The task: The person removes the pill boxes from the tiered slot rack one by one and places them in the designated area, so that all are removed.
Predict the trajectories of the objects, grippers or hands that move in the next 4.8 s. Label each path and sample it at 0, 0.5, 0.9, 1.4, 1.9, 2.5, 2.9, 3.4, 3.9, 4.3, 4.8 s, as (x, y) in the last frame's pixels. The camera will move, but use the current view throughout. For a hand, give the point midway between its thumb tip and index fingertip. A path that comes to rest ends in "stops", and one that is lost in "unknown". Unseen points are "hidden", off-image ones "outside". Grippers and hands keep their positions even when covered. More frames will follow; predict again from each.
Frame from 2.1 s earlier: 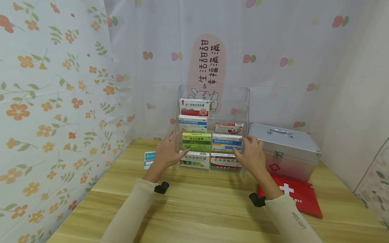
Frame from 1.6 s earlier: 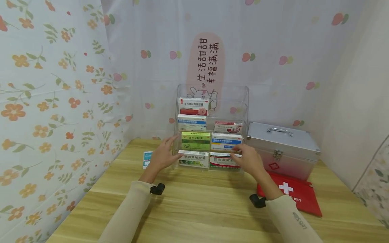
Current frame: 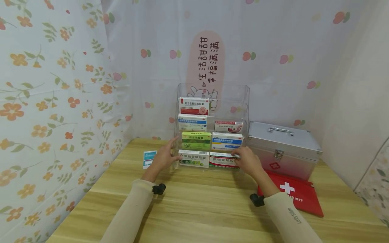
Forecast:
white pill box with red and green trim: (224, 160) (223, 159) (222, 158) (222, 156) (222, 152) (221, 151) (218, 156) (212, 164) (207, 172) (202, 177) (198, 178)
right hand: (236, 159) (235, 156) (234, 153) (234, 152) (236, 148) (235, 147) (232, 152) (227, 158) (221, 168) (217, 171) (212, 176)

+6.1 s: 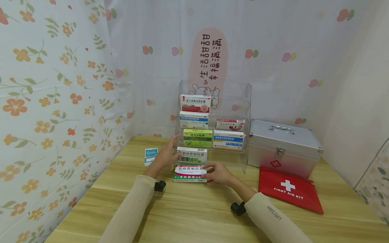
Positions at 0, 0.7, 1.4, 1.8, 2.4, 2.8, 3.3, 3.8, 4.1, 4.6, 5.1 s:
white pill box with green pictures: (192, 155) (192, 155) (192, 155) (192, 155) (192, 155) (192, 155) (192, 156) (192, 156) (192, 156) (197, 153) (203, 151)
right hand: (204, 174) (203, 174) (203, 175) (204, 172) (206, 165) (206, 161) (205, 160) (204, 160) (204, 160) (209, 153) (215, 152)

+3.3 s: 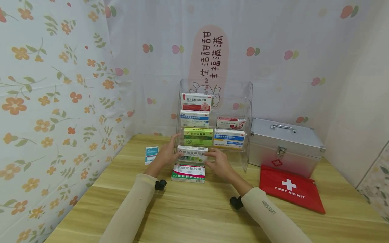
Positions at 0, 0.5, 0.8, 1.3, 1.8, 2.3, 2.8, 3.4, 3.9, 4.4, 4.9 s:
white pill box with green pictures: (193, 155) (193, 155) (192, 155) (198, 152) (203, 150) (209, 154) (215, 159) (218, 166) (222, 169) (223, 172) (222, 173)
right hand: (205, 159) (205, 160) (205, 160) (210, 153) (216, 151) (224, 154) (230, 159) (233, 165) (238, 168) (239, 170) (237, 172)

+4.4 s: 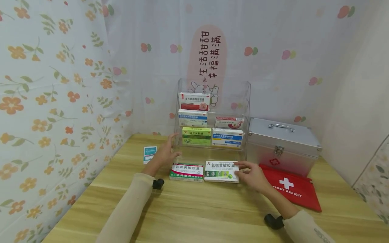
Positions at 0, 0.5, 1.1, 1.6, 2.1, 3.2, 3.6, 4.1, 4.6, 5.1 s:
white pill box with red and green trim: (187, 171) (187, 171) (184, 172) (181, 172) (178, 172) (173, 172) stops
white pill box with green pictures: (221, 171) (220, 173) (216, 174) (214, 173) (211, 174) (204, 174) stops
right hand: (237, 169) (235, 171) (231, 173) (229, 173) (226, 173) (222, 174) (227, 165) (231, 153) (233, 146) (235, 140)

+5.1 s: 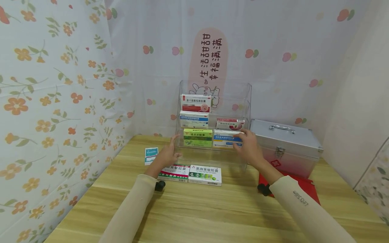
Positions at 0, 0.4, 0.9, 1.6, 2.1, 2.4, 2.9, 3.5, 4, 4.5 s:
white pill box with blue and yellow stripes: (229, 139) (229, 139) (227, 139) (226, 139) (225, 138) (226, 136) (226, 135) (228, 130) (230, 132) (229, 136)
right hand: (236, 141) (236, 140) (236, 141) (240, 140) (237, 137) (238, 135) (239, 133) (242, 128) (243, 131) (244, 134)

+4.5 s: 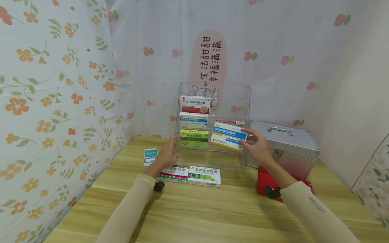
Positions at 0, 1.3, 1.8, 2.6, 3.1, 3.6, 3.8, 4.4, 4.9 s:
white pill box with blue and yellow stripes: (229, 137) (231, 159) (237, 166) (241, 172) (241, 174) (241, 177) (241, 177) (238, 177) (238, 179)
right hand: (243, 136) (246, 157) (251, 163) (255, 167) (256, 168) (255, 171) (254, 171) (252, 173) (251, 176)

